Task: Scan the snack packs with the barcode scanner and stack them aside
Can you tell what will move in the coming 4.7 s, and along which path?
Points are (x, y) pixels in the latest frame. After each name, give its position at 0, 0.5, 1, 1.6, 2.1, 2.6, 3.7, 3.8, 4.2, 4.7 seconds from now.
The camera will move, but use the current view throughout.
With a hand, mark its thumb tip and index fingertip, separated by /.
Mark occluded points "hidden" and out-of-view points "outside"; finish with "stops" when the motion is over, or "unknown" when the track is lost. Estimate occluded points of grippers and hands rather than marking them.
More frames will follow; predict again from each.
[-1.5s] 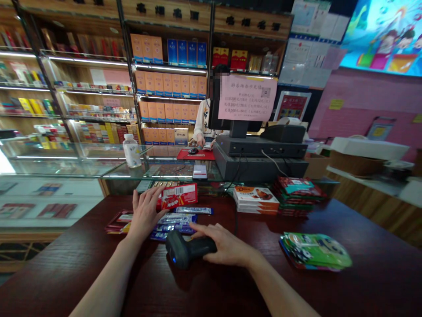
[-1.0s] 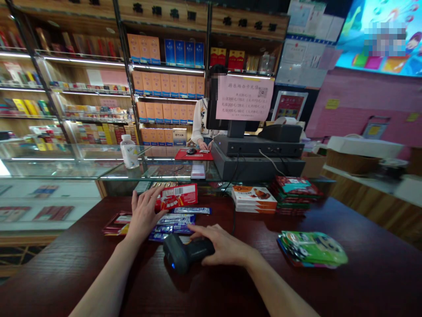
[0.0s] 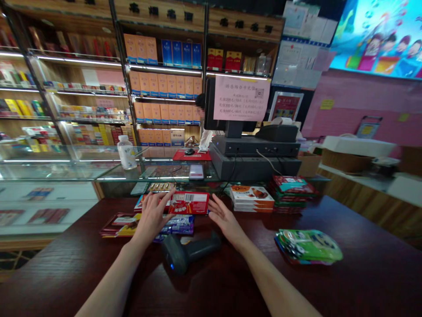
red snack pack: (188, 203) (190, 203) (192, 202) (202, 195) (230, 188) (245, 190) (252, 193) stops
left hand: (171, 211)/(174, 190) (172, 210)/(172, 188) (174, 204)/(176, 193) (185, 201)/(186, 189) (216, 200)/(216, 191) unknown
right hand: (210, 212)/(212, 193) (210, 211)/(214, 192) (213, 209)/(215, 192) (221, 201)/(222, 189) (251, 197)/(250, 187) (264, 203)/(263, 195) (265, 212)/(263, 195) (265, 212)/(264, 195) (266, 210)/(265, 192) (264, 209)/(262, 192)

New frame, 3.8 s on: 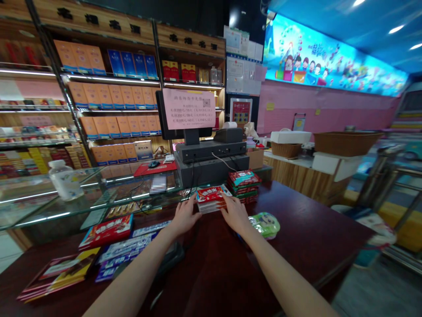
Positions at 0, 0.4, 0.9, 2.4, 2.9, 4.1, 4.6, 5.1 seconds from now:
red snack pack: (107, 231) (107, 231) (107, 231) (107, 231) (107, 231) (105, 231) (117, 227) (150, 215)
left hand: (199, 215)/(198, 194) (201, 214)/(199, 194) (197, 215)/(196, 195) (91, 237)/(96, 227) (85, 238)/(90, 232) (75, 240)/(83, 233) (86, 235)/(92, 227) (124, 228)/(128, 220)

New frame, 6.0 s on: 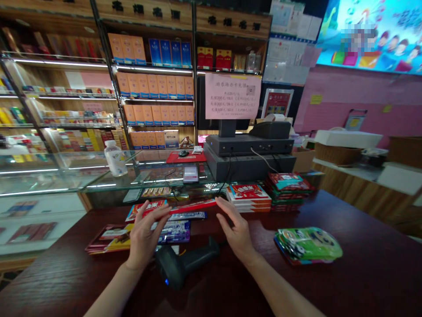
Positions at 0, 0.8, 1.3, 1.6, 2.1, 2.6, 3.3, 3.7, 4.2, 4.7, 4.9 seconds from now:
black barcode scanner: (183, 263) (183, 263) (183, 263) (183, 263) (183, 263) (183, 263) (183, 263) (181, 264) (188, 241) (199, 223) (198, 223)
red snack pack: (193, 207) (201, 213) (198, 216) (194, 214) (191, 215) (190, 215) (178, 207) (173, 205) (173, 205) stops
left hand: (168, 216)/(171, 212) (185, 228)/(180, 199) (179, 229)/(178, 203) (176, 229)/(174, 204) (174, 229)/(172, 199) (172, 227)/(171, 201) (163, 222)/(157, 200) (160, 220)/(153, 201) (159, 219)/(153, 201) stops
right hand: (221, 215)/(216, 201) (222, 203)/(221, 198) (219, 205)/(216, 200) (211, 224)/(209, 197) (212, 225)/(209, 199) (211, 225)/(208, 198) (201, 272)/(193, 227) (197, 273)/(181, 242) (197, 257)/(190, 227) (204, 239)/(204, 204) (204, 239)/(205, 203)

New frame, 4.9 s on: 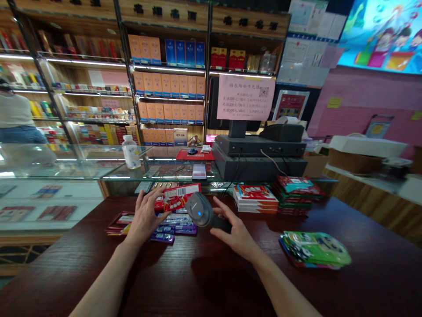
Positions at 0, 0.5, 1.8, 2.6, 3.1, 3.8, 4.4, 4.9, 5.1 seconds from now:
black barcode scanner: (206, 217) (204, 221) (196, 245) stops
red snack pack: (181, 196) (180, 196) (194, 203) (193, 200) (198, 199) (214, 194) (241, 189) (251, 190) (253, 191)
left hand: (167, 208)/(164, 193) (166, 208)/(164, 195) (175, 213)/(176, 197) (176, 206)/(174, 186) (181, 207)/(180, 188) (196, 208)/(195, 188) (228, 207)/(226, 190) unknown
right hand: (212, 231)/(214, 198) (211, 237)/(211, 201) (215, 209)/(218, 193) (211, 212)/(211, 194) (217, 209)/(220, 191) (234, 203)/(235, 188) (262, 202)/(263, 194) (269, 203)/(269, 195) (270, 204)/(268, 194)

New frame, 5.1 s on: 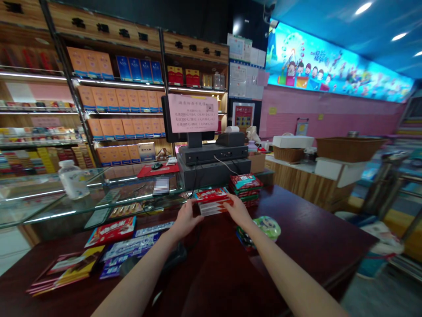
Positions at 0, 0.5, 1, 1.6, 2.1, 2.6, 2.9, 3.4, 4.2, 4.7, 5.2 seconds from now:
red snack pack: (111, 232) (111, 232) (111, 232) (111, 232) (111, 232) (111, 232) (111, 232) (111, 232) (104, 231) (127, 223) (158, 211)
left hand: (201, 217)/(198, 203) (205, 217)/(202, 202) (204, 218)/(203, 201) (199, 219)/(198, 199) (163, 221)/(165, 204) (120, 234)/(122, 219) (101, 238)/(102, 229) (87, 235)/(91, 230) (76, 236)/(83, 229) (97, 227)/(106, 220) (134, 228)/(135, 212)
right hand: (225, 203)/(224, 195) (228, 204)/(227, 195) (229, 204)/(227, 195) (226, 205)/(225, 191) (207, 213)/(202, 199) (174, 225)/(169, 211) (151, 230)/(148, 217) (133, 231)/(127, 220) (126, 230)/(124, 216) (151, 225)/(147, 209) (181, 222)/(177, 205)

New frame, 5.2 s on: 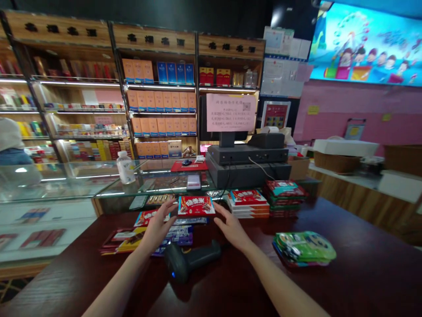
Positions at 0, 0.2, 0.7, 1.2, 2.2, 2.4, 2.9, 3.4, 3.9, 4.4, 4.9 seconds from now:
black barcode scanner: (189, 260) (189, 260) (189, 260) (189, 260) (189, 260) (189, 260) (189, 260) (189, 260) (189, 257) (197, 228) (198, 227)
red snack pack: (196, 205) (199, 206) (197, 208) (199, 209) (198, 218) (198, 219) (192, 214) (183, 208) stops
left hand: (175, 217)/(175, 202) (180, 220)/(179, 204) (179, 221)/(180, 215) (182, 220)/(181, 206) (181, 226)/(182, 203) (181, 227)/(183, 204) (175, 224)/(176, 208) (169, 221)/(168, 208) (166, 220)/(166, 207) (166, 221)/(166, 211) (165, 221)/(165, 211)
right hand: (216, 220)/(212, 202) (220, 220)/(215, 204) (218, 219)/(213, 210) (221, 212)/(217, 208) (218, 211)/(213, 206) (217, 211)/(214, 206) (216, 219)/(213, 204) (203, 274)/(194, 232) (203, 263)/(190, 240) (209, 240)/(202, 215) (209, 241)/(204, 212)

